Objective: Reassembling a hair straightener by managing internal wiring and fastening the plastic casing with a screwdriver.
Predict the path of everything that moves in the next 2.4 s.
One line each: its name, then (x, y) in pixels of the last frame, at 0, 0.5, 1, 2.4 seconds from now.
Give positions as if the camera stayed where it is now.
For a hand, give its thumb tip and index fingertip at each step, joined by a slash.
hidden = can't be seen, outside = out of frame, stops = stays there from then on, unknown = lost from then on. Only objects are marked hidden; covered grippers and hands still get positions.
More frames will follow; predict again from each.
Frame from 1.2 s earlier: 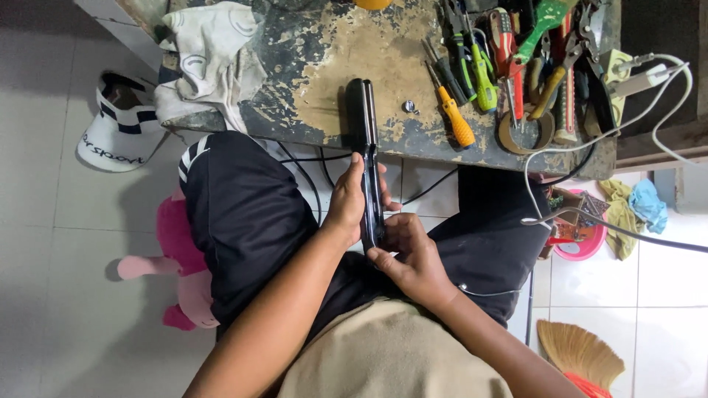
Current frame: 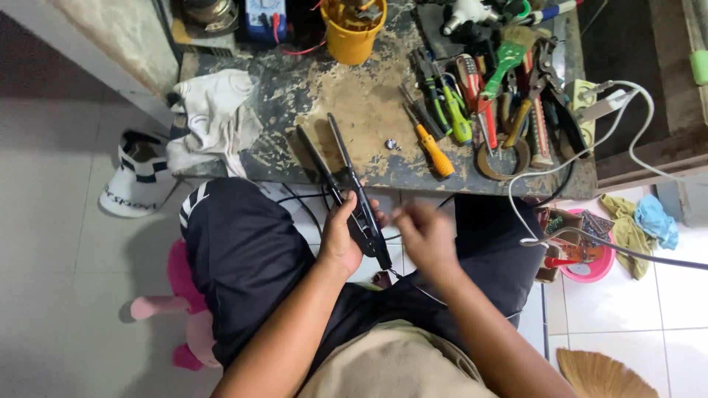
orange-handled screwdriver: (429, 144) (436, 142) (436, 256) (403, 262)
left hand: (355, 192)/(359, 192) (334, 195)/(369, 188) (341, 195)/(372, 198) (340, 194)/(374, 201)
right hand: (395, 212)/(396, 215) (440, 161)/(450, 152) (452, 260)/(463, 251) (380, 261)/(384, 254)

